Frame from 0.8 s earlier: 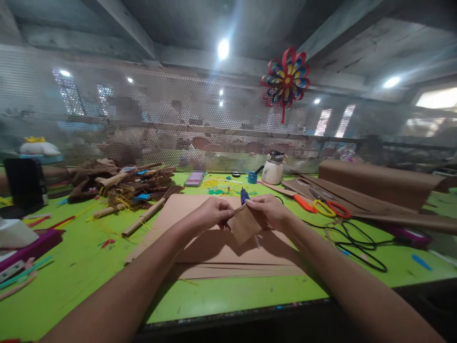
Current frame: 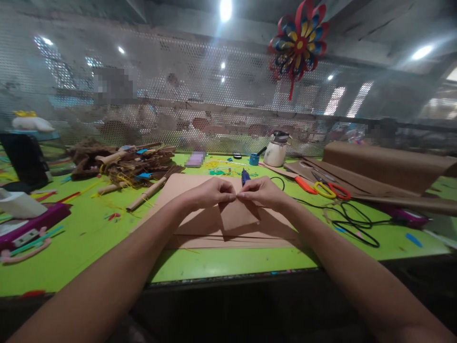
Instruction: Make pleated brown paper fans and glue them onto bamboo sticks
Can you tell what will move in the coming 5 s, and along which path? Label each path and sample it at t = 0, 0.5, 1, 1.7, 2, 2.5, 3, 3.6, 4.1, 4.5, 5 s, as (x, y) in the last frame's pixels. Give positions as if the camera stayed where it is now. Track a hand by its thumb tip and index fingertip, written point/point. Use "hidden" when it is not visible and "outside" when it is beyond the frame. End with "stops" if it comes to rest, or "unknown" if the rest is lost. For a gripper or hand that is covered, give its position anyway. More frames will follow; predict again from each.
small brown paper piece: (236, 214) (226, 227) (226, 226) (227, 189) (225, 203) (227, 228) (228, 229) (226, 230) stops
left hand: (238, 200)/(232, 205) (219, 213)/(221, 216) (219, 215)/(220, 217) (230, 194)/(224, 208) (223, 196)/(214, 209) (222, 213)/(221, 220) (220, 216)/(220, 218) (222, 214)/(221, 215) (218, 215)/(217, 220) (212, 219)/(212, 222) (217, 222)/(212, 225)
right hand: (239, 197)/(240, 200) (233, 214)/(232, 217) (236, 216)/(232, 219) (226, 203)/(223, 204) (237, 185)/(235, 186) (231, 212)/(232, 217) (235, 214)/(233, 215) (230, 216)/(229, 218) (232, 216)/(229, 221) (238, 218)/(237, 221) (234, 224)/(238, 224)

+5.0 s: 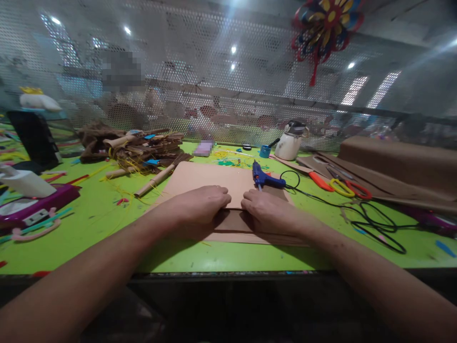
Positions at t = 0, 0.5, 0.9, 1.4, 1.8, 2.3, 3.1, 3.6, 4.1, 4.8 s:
small brown paper piece: (234, 219) (233, 199) (234, 200) (237, 212) (235, 216) (237, 214) (236, 207) (235, 209) (238, 218) (234, 220)
left hand: (229, 213)/(223, 216) (229, 192)/(221, 204) (232, 200)/(221, 207) (233, 205)/(232, 210) (226, 207)/(222, 210) (236, 203)/(232, 210) (231, 195)/(229, 201) (238, 191)/(240, 197) (237, 202)/(236, 204) (231, 206)/(230, 209)
right hand: (245, 216)/(249, 217) (245, 209)/(246, 211) (245, 203)/(241, 202) (242, 204)/(243, 208) (244, 206)/(243, 210) (243, 204)/(242, 209) (259, 191)/(248, 184) (249, 202)/(250, 203) (240, 205)/(240, 207) (241, 210)/(240, 213)

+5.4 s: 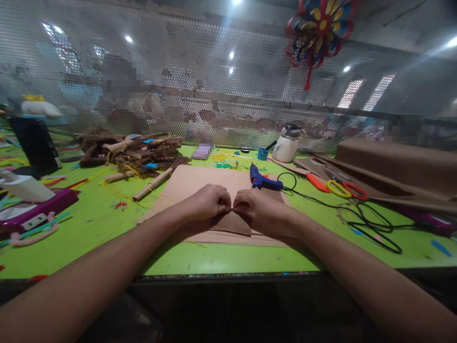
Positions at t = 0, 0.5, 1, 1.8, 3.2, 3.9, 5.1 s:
small brown paper piece: (232, 223) (232, 220) (233, 220) (231, 215) (237, 203) (238, 208) (241, 209)
left hand: (230, 208)/(231, 210) (224, 208)/(226, 211) (217, 210)/(220, 214) unknown
right hand: (239, 210)/(236, 213) (244, 211)/(240, 214) (251, 213)/(249, 216) (245, 218)/(247, 219) (243, 199)/(246, 205) stops

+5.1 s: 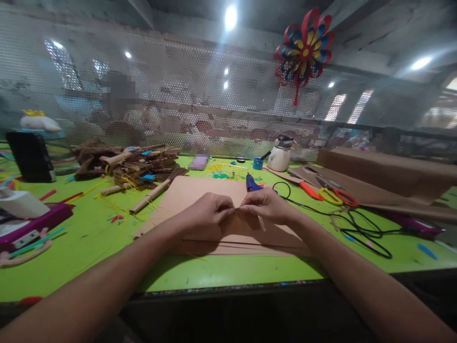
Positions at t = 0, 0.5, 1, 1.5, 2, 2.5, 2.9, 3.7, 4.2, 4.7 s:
small brown paper piece: (239, 219) (237, 221) (239, 218) (237, 212) (234, 213) (236, 228) (228, 230) (228, 228) (229, 228) (230, 224)
left hand: (232, 215)/(228, 224) (227, 217)/(229, 222) (232, 211)/(228, 217) (231, 205)/(229, 213) (238, 220)/(243, 221) (234, 211)/(232, 215) (221, 219)/(221, 224) (222, 218)/(224, 221) (223, 217)/(226, 221) (222, 223)/(222, 225)
right hand: (242, 210)/(242, 215) (241, 210)/(245, 216) (245, 207)/(249, 213) (251, 194)/(244, 198) (249, 213)/(245, 211) (236, 216)/(238, 220) (236, 219)/(235, 223) (238, 220)/(235, 225) (237, 222)/(237, 225) (237, 220)/(239, 225)

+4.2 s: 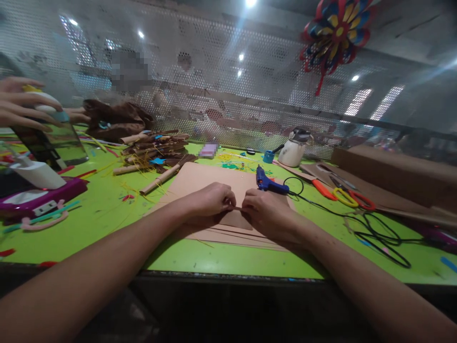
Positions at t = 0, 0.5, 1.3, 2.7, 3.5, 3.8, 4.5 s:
small brown paper piece: (236, 217) (237, 214) (241, 212) (242, 211) (243, 213) (243, 214) (251, 211)
left hand: (231, 206)/(234, 210) (230, 212)/(230, 214) (236, 215)/(232, 216) (241, 205)/(236, 213) (246, 208)/(238, 218) (242, 210)/(235, 219) (236, 209)/(233, 213)
right hand: (245, 212)/(245, 215) (245, 210)/(247, 215) (250, 214)/(254, 218) (246, 205)/(247, 212) (245, 208)/(249, 214) (249, 204)/(248, 211) (249, 204)/(251, 211)

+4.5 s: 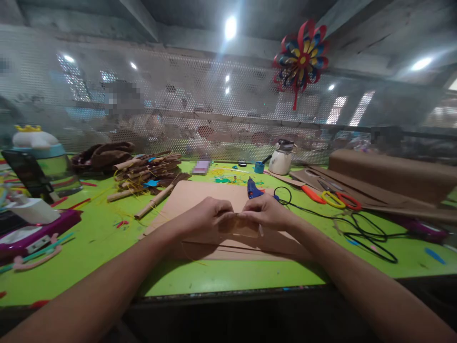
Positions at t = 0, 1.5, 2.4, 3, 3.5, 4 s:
small brown paper piece: (243, 225) (250, 229) (231, 234) (229, 233) (232, 231) (234, 230)
left hand: (230, 224)/(228, 228) (239, 226)/(239, 236) (228, 227)/(222, 232) (225, 224)/(227, 228) (221, 227)/(224, 228) (223, 227)/(221, 230)
right hand: (240, 217)/(245, 224) (254, 226)/(242, 219) (238, 226)/(235, 231) (238, 226)/(236, 229) (246, 225)/(243, 228) (251, 229)/(249, 231)

